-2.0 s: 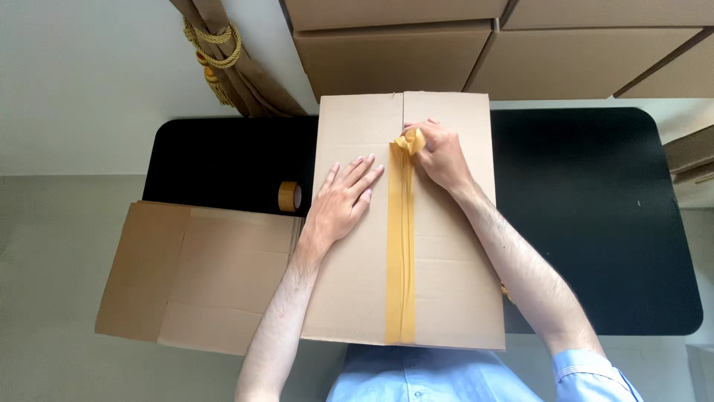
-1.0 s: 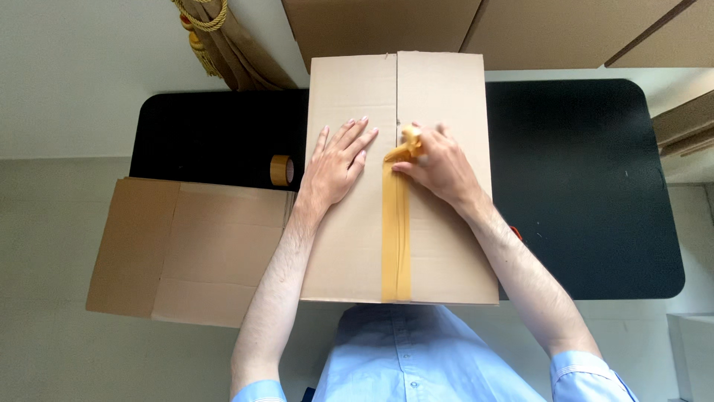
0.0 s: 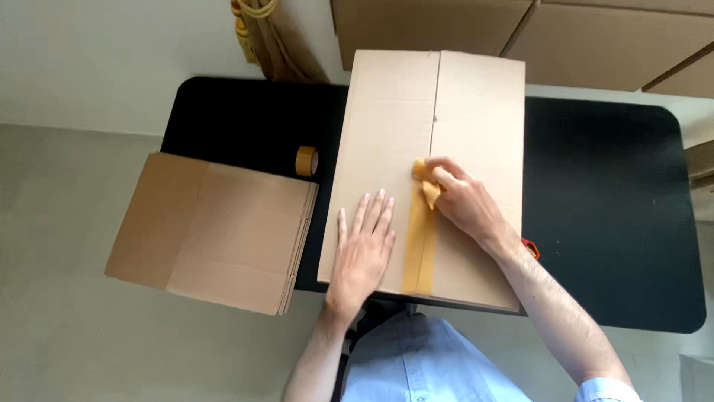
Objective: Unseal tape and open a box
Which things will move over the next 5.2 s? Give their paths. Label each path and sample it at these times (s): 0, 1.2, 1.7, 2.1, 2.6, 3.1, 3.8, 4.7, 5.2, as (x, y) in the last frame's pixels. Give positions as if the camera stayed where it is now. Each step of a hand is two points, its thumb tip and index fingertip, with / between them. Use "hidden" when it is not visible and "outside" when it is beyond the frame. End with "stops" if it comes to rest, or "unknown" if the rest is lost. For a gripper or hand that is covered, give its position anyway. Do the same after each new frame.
large cardboard box: (430, 176) (429, 170) (429, 166) (432, 168) (431, 170) (430, 174) (430, 175) (441, 172) (447, 163)
strip of yellow-brown packing tape: (422, 218) (420, 250) (422, 247) (422, 269) (423, 272) (417, 302) (413, 323) (529, 297) (510, 269)
left hand: (393, 229)/(394, 200) (390, 229)/(391, 199) (392, 226)/(390, 197) (392, 222)/(386, 200) (393, 297)/(409, 253) (395, 293)/(408, 252) (393, 288)/(404, 247) (429, 296)/(428, 253) (457, 306)/(439, 246)
right hand: (431, 192)/(433, 184) (421, 242)/(436, 241) (430, 252)/(423, 199) (422, 287)/(426, 279) (424, 284)/(423, 273) (408, 312)/(411, 312) (408, 340)/(414, 341) (532, 307)/(536, 305) (518, 267)/(513, 264)

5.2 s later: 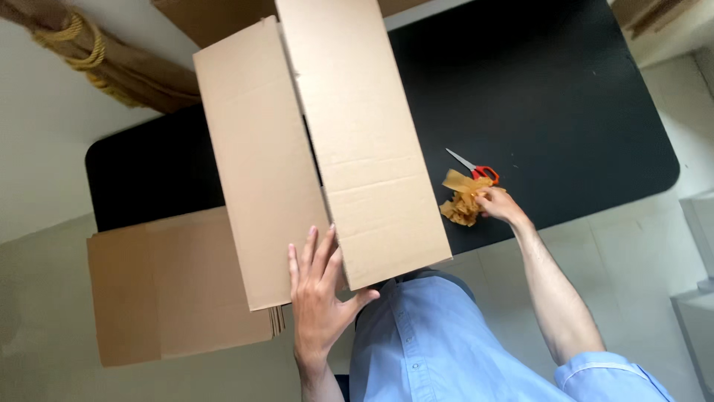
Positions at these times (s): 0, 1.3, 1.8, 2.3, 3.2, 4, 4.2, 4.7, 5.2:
large cardboard box: (318, 151) (310, 160) (312, 162) (313, 159) (319, 157) (298, 169) (294, 166) (307, 159) (326, 147)
left hand: (382, 293)/(349, 237) (369, 276)/(325, 232) (351, 280)/(331, 235) (356, 279)/(330, 236) (275, 311)/(256, 258) (180, 339)/(173, 293) (257, 352)/(185, 371) (307, 205)/(297, 180) (314, 189)/(307, 168)
right hand: (476, 198)/(472, 195) (393, 246)/(378, 230) (345, 284)/(326, 259) (424, 273)/(426, 240) (484, 258)/(485, 223) (472, 258)/(476, 222) (459, 302)/(467, 289) (306, 195)/(297, 180) (314, 141)/(323, 121)

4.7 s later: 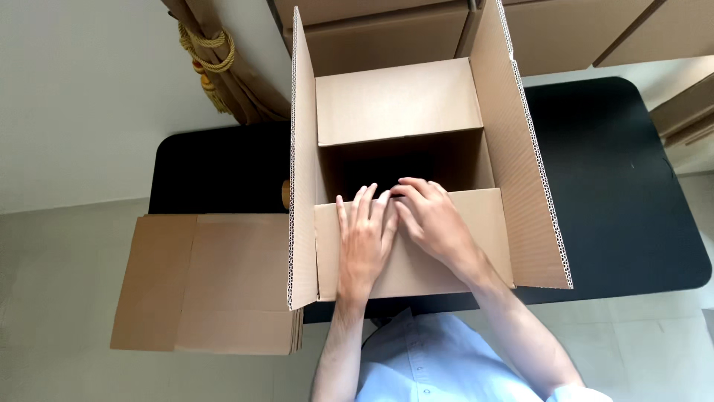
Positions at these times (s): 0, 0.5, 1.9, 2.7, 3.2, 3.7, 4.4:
large cardboard box: (413, 173) (414, 171) (424, 161) (419, 159) (417, 155) (411, 161) (410, 175)
left hand: (396, 214)/(390, 192) (399, 204)/(392, 185) (397, 182)/(389, 194) (394, 186)/(390, 196) (394, 183)/(389, 195) (400, 188)/(387, 202) (393, 308)/(394, 293)
right hand: (398, 206)/(393, 191) (398, 167)/(405, 153) (392, 51)/(412, 33) (390, 44)/(421, 13) (393, 157)/(397, 158) (416, 211)/(434, 200) (446, 295)/(455, 271)

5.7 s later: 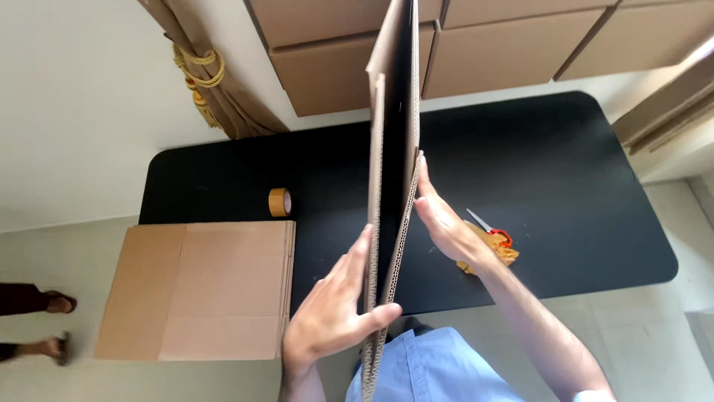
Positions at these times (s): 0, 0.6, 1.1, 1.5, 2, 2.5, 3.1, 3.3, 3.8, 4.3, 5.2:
large cardboard box: (393, 179) (432, 215) (469, 215) (481, 213) (444, 200) (421, 191) (393, 197) (370, 196) (329, 210) (312, 225) (292, 229)
roll of brown packing tape: (280, 202) (280, 202) (280, 202) (280, 202) (280, 202) (280, 202) (280, 202) (280, 202) (280, 202) (280, 202) (397, 155)
left hand: (401, 307)/(371, 225) (516, 321)/(464, 240) (394, 270)/(389, 269) (388, 265)/(384, 272) (337, 264)/(337, 267) (318, 274)/(317, 277) (304, 279)/(302, 282) (289, 286)/(290, 289) (261, 301)/(264, 305) (252, 310)/(253, 313) (245, 315)/(244, 314)
right hand: (420, 200)/(420, 156) (453, 197)/(455, 163) (518, 191)/(510, 160) (592, 230)/(578, 201) (601, 260)/(594, 237) (565, 250)/(559, 234) (528, 232)/(523, 215) (499, 212)/(494, 199) (445, 211)/(443, 198) (405, 181)/(399, 174) (400, 162)/(398, 151)

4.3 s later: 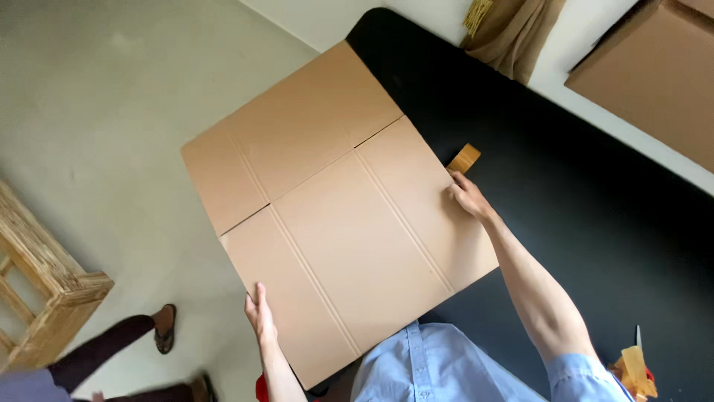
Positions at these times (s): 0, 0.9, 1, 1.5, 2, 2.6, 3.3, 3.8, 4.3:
large cardboard box: (335, 207) (312, 205) (309, 203) (300, 211) (298, 216) (267, 182) (295, 152) (311, 138) (311, 138)
roll of brown packing tape: (464, 160) (442, 151) (446, 150) (464, 190) (395, 248) stops
stack of small flattened cardboard boxes: (228, 267) (228, 267) (228, 267) (228, 267) (228, 267) (228, 267) (228, 267) (228, 267) (135, 235)
left hand: (259, 285)/(258, 286) (250, 287)/(249, 285) (250, 287)/(253, 289) (241, 300)/(243, 300) (244, 307)/(235, 320) (240, 277)/(239, 278) (274, 255)/(276, 254) (230, 270)/(228, 279) (221, 273)/(224, 273)
right hand: (452, 186)/(444, 175) (446, 162)/(447, 149) (443, 168)/(451, 153) (463, 215)/(461, 204) (396, 279)/(396, 257) (370, 225)/(385, 211) (388, 239)/(394, 221) (312, 274)/(305, 264) (281, 256)/(299, 252)

